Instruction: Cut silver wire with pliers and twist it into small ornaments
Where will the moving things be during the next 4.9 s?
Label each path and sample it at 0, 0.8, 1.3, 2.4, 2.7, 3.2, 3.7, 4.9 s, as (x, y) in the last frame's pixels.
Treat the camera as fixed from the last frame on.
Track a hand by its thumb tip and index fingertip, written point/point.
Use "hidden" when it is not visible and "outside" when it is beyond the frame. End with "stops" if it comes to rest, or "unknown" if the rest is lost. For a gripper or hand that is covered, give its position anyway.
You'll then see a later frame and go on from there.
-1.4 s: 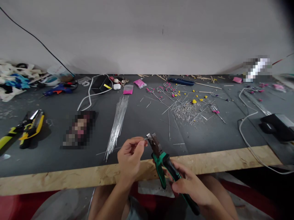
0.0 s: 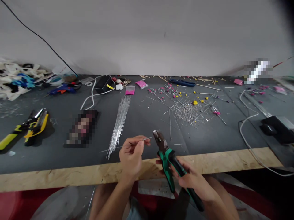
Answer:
green-handled pliers: (173, 148) (179, 132) (180, 134) (180, 134) (180, 134) (180, 134) (180, 134) (168, 160)
silver wire with twisted end: (125, 146) (130, 151) (136, 150) (142, 139) (141, 141) (142, 143) (131, 135) (125, 143)
left hand: (142, 140)/(142, 142) (148, 147)/(147, 149) (154, 150)/(153, 151) (155, 149)/(158, 149) (156, 150)/(156, 151) (156, 152)/(159, 152) (146, 141)/(147, 142) (143, 139)/(142, 138)

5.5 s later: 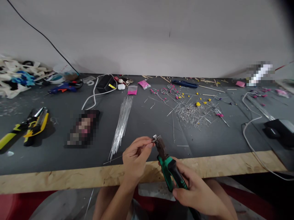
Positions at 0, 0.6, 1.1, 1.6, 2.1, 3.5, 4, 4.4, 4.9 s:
green-handled pliers: (170, 168) (165, 164) (163, 165) (161, 164) (159, 150) (161, 147) (166, 147) (170, 158) (170, 159)
silver wire with twisted end: (130, 152) (125, 145) (123, 144) (125, 143) (125, 136) (127, 136) (132, 130) (132, 144) (132, 144)
left hand: (151, 144)/(151, 143) (145, 142)/(145, 140) (140, 140)/(140, 138) (140, 139)/(140, 137) (166, 158)/(160, 138) (171, 148)/(163, 142) (169, 150)/(162, 134) (151, 137)/(148, 131) (150, 137)/(149, 135)
right hand: (176, 194)/(163, 167) (168, 183)/(161, 173) (168, 187)/(155, 167) (165, 182)/(157, 170) (162, 164)/(154, 156) (160, 159)/(154, 144) (165, 160)/(160, 148) (172, 173)/(169, 165) (173, 173)/(166, 167)

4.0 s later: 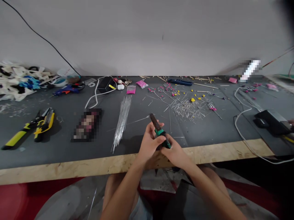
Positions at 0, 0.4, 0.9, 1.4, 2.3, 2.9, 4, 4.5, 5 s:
green-handled pliers: (161, 134) (165, 144) (165, 145) (165, 148) (165, 147) (164, 145) (160, 140) stops
silver wire with twisted end: (131, 123) (132, 133) (132, 133) (133, 140) (133, 137) (133, 136) (133, 128) (132, 126) (131, 129)
left hand: (163, 135)/(158, 124) (148, 127)/(146, 122) (147, 127)/(147, 125) (149, 130)/(149, 128) (148, 132)/(147, 131) (148, 131)/(146, 131) (171, 146)/(165, 136) (170, 143)/(164, 137) (172, 144)/(165, 142)
right hand: (162, 148)/(157, 137) (168, 158)/(165, 151) (169, 158)/(163, 153) (170, 163)/(163, 156) (173, 161)/(165, 155) (169, 158)/(165, 155) (162, 155)/(160, 137) (161, 151)/(156, 142) (163, 153)/(158, 146)

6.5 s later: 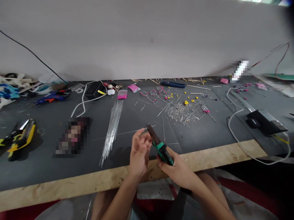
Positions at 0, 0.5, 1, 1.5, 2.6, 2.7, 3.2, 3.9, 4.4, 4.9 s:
green-handled pliers: (162, 150) (156, 153) (157, 154) (156, 156) (156, 156) (156, 156) (158, 156) (167, 160) (180, 131) (182, 132)
silver wire with twisted end: (126, 133) (117, 145) (119, 146) (118, 150) (122, 154) (122, 155) (126, 155) (111, 154) (113, 163) (120, 156)
left hand: (143, 143)/(143, 131) (134, 138)/(132, 135) (134, 140)/(133, 138) (134, 140)/(134, 139) (135, 141)/(136, 140) (135, 141)/(136, 141) (137, 142)/(139, 141) (125, 140)/(126, 140) (130, 156)/(130, 154) (137, 153)/(137, 152)
right hand: (163, 164)/(157, 158) (160, 167)/(158, 148) (161, 167)/(158, 167) (161, 174)/(156, 171) (162, 172)/(156, 166) (162, 171)/(157, 167) (160, 169)/(157, 166) (168, 173)/(162, 163) (178, 133)/(179, 124) (140, 156)/(138, 152)

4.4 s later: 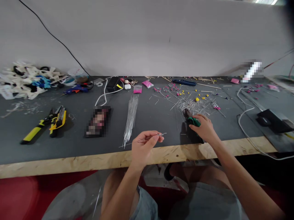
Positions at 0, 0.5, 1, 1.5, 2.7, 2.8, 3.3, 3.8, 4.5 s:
silver wire with twisted end: (143, 140) (149, 135) (147, 133) (153, 131) (153, 128) (153, 128) (151, 130) (149, 135) (151, 135)
left hand: (157, 135)/(156, 134) (162, 134)/(162, 133) (161, 131)/(162, 131) (164, 131)/(164, 132) (164, 129)/(164, 128) (165, 129)/(165, 128) (165, 131)/(166, 130) (166, 131)/(164, 131) (168, 134)/(166, 133)
right hand: (191, 125)/(192, 117) (166, 135)/(162, 134) (168, 131)/(163, 130) (173, 130)/(169, 130) (170, 130)/(168, 126) (171, 130)/(168, 127) (171, 130)/(170, 129) (170, 131)/(170, 130) (173, 131)/(173, 132)

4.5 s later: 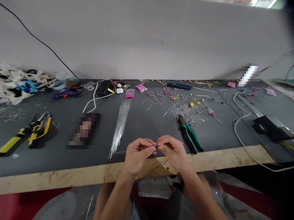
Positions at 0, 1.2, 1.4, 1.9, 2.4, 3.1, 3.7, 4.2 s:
silver wire with twisted end: (134, 150) (138, 142) (156, 134) (155, 134) (151, 128) (142, 133) (139, 128) (141, 126)
left hand: (154, 148)/(151, 147) (152, 140)/(154, 138) (141, 135)/(142, 133) (112, 140)/(111, 137) (112, 141)/(111, 138) (125, 147)/(127, 145) (114, 135)/(108, 130) (116, 134)/(115, 130)
right hand: (158, 146)/(158, 147) (161, 137)/(160, 139) (169, 130)/(169, 133) (166, 132)/(168, 133) (160, 126)/(162, 128) (159, 123)/(158, 120) (190, 132)/(191, 128) (191, 136)/(192, 133)

